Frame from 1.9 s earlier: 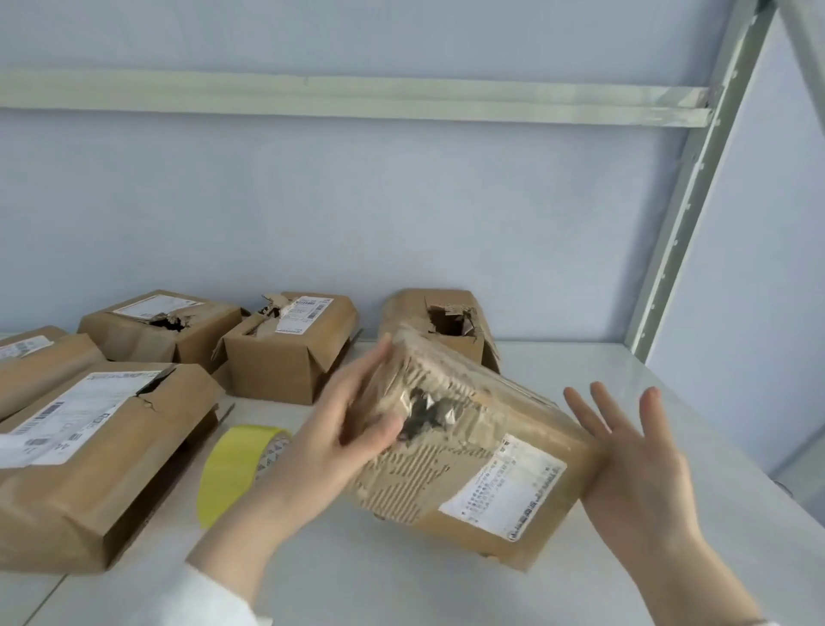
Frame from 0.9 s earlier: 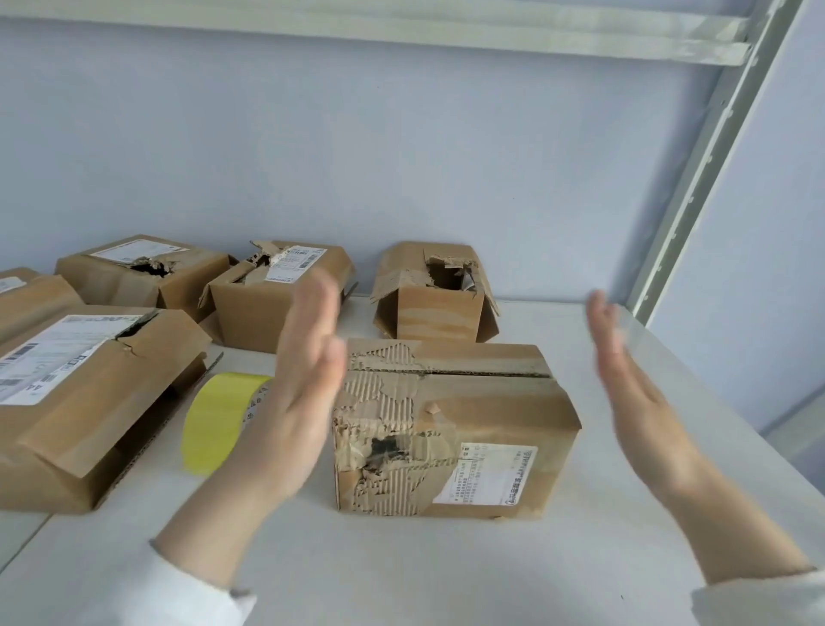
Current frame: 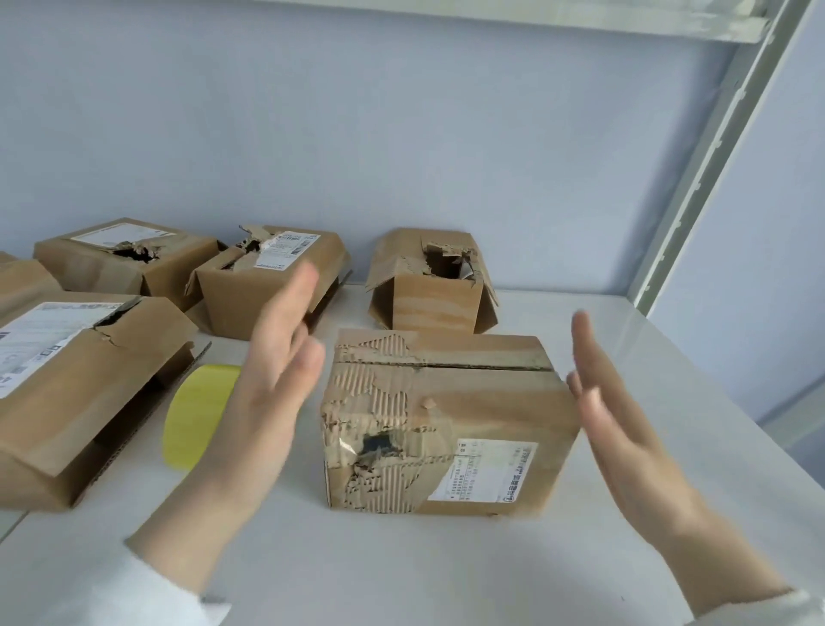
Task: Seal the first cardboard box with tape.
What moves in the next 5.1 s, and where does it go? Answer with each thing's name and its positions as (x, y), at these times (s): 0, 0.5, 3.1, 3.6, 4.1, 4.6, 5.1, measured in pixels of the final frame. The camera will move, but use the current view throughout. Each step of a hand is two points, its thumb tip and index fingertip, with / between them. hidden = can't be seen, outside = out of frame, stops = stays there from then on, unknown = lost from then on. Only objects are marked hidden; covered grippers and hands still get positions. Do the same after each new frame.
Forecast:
torn taped cardboard box with white label: (446, 422) (462, 442) hidden (474, 459) (482, 476) (482, 476) (431, 490)
left hand: (335, 356)/(323, 263) (341, 400)/(375, 396) unknown
right hand: (592, 396)/(575, 309) (549, 376)/(530, 405) unknown

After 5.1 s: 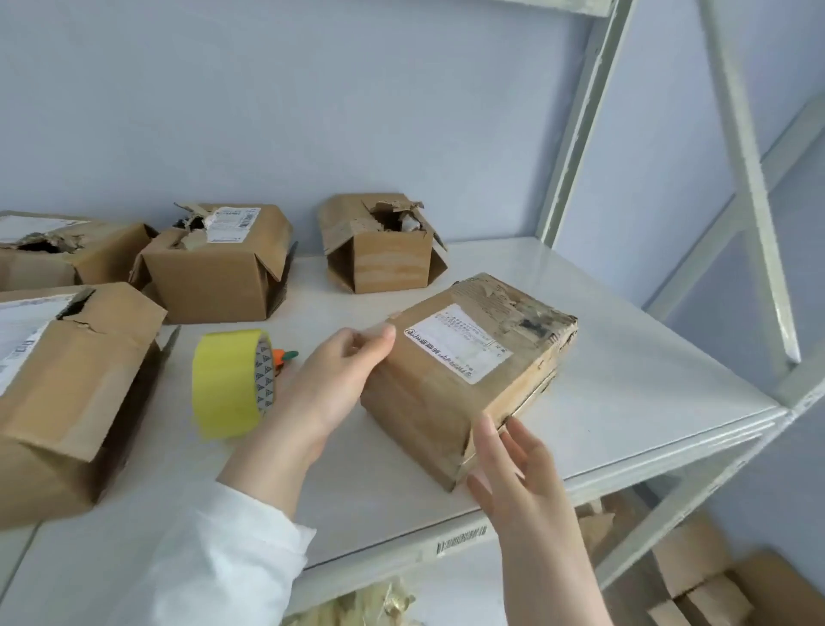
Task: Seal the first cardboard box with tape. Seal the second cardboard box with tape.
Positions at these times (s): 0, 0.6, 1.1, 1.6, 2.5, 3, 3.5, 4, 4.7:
torn taped cardboard box with white label: (467, 374) outside outside outside outside outside outside outside hidden
left hand: (405, 313)/(397, 350) outside outside outside outside outside outside outside outside
right hand: (475, 434)/(490, 399) outside unknown

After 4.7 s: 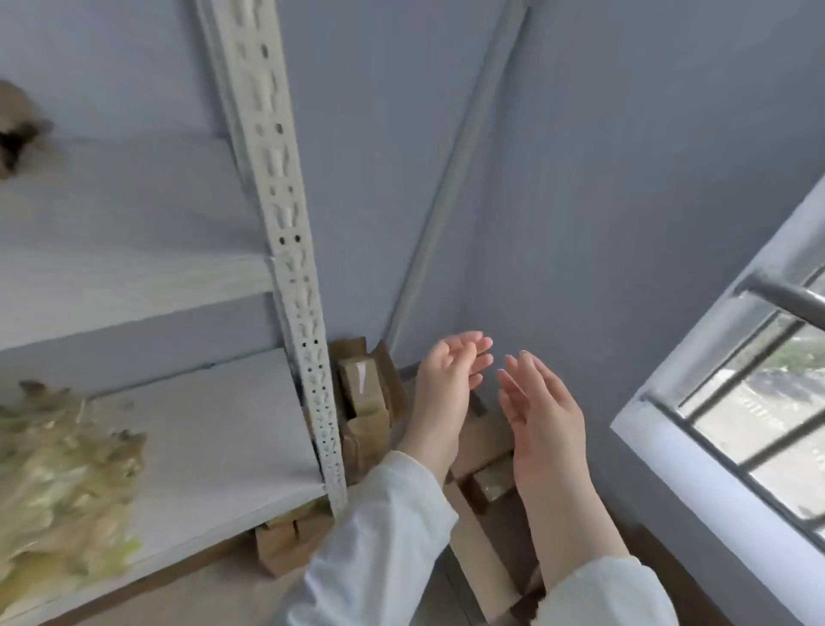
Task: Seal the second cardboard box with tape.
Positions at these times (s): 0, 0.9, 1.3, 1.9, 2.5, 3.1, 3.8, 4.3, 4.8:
torn plain cardboard box with loose flaps: (18, 127) (18, 127) (18, 127) (3, 166) (23, 250) (10, 240) outside outside outside
left hand: (467, 342)/(486, 335) outside outside outside outside outside outside outside outside
right hand: (519, 358)/(518, 351) outside outside outside outside outside outside outside outside

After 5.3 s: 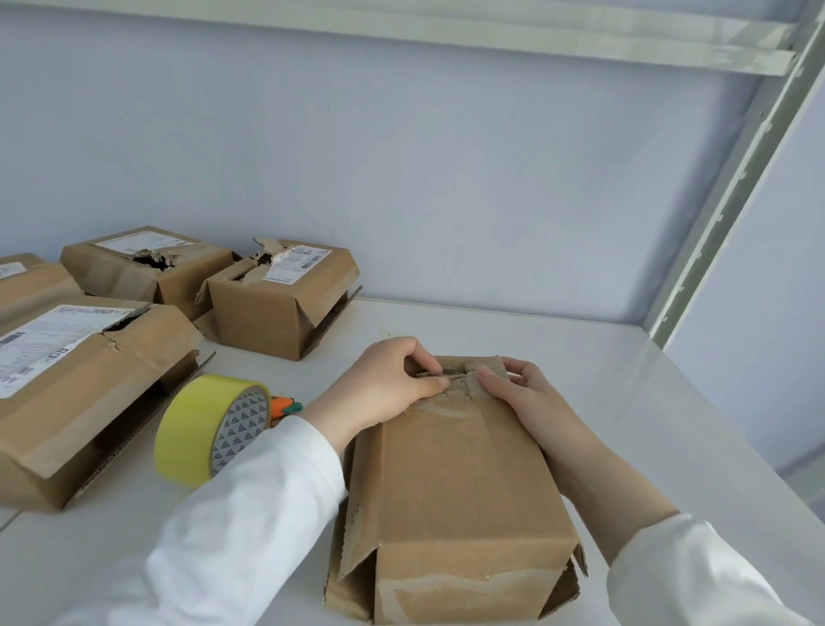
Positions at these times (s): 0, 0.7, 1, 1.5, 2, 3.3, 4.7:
yellow tape roll: (213, 430) (213, 430) (213, 430) (213, 430) (213, 430) (213, 430) (213, 452)
left hand: (451, 375)/(442, 370) (444, 359)/(437, 358) (420, 333)/(384, 303) (463, 399)/(372, 348) (462, 419)/(423, 375) (455, 406)/(398, 358) (199, 428)/(185, 365)
right hand: (474, 368)/(482, 361) (482, 371)/(499, 349) (494, 352)/(520, 332) (468, 406)/(479, 375) (468, 414)/(460, 385) (476, 410)/(482, 377) (225, 350)/(265, 323)

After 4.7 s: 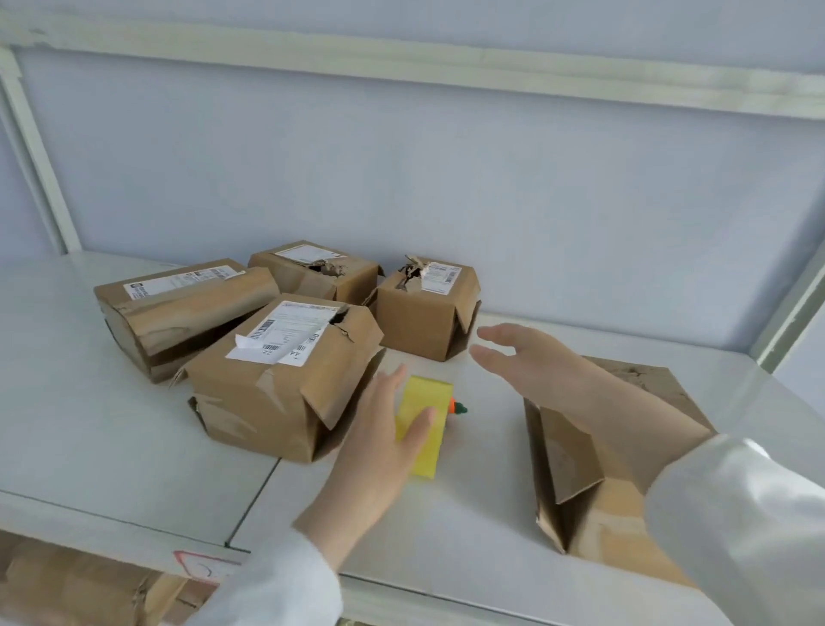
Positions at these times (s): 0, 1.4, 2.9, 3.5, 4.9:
yellow tape roll: (421, 426) (536, 376) (761, 356) (746, 364) hidden
orange carrot-shaped cutter: (455, 408) (584, 295) hidden (775, 507) (775, 507)
left hand: (433, 402)/(408, 353) (565, 292)/(540, 314) (754, 267)/(732, 258) (797, 152)/(795, 151) unknown
right hand: (464, 341)/(470, 324) (579, 274)/(584, 278) (798, 385)/(753, 385) (803, 336)/(746, 380) unknown

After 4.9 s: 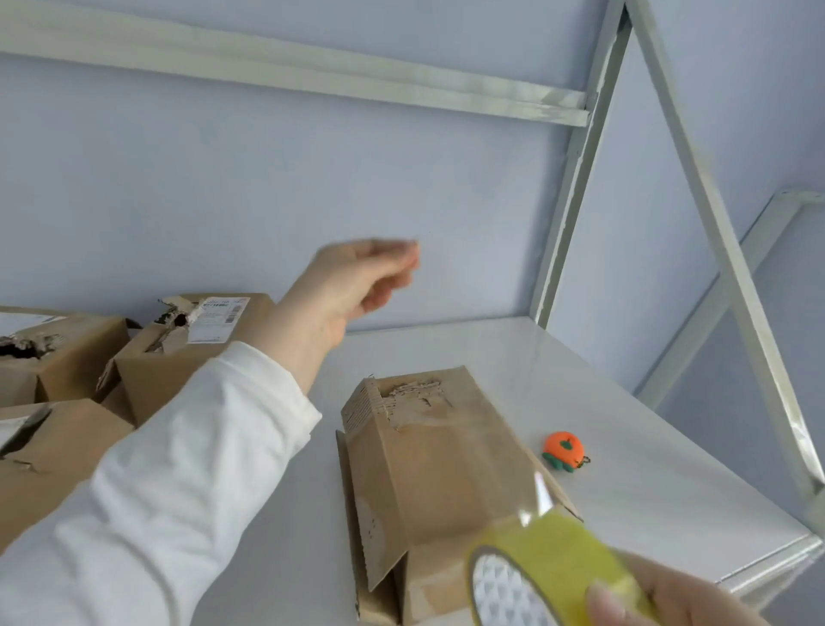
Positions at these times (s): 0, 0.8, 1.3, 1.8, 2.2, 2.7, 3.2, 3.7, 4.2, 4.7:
torn plain cardboard box with loose flaps: (445, 490) (445, 490) (445, 490) (445, 490) (445, 490) (445, 490) (443, 455) (440, 411) (435, 398) (444, 400)
yellow tape roll: hidden hidden hidden hidden hidden hidden hidden (496, 506) (474, 499) (464, 512)

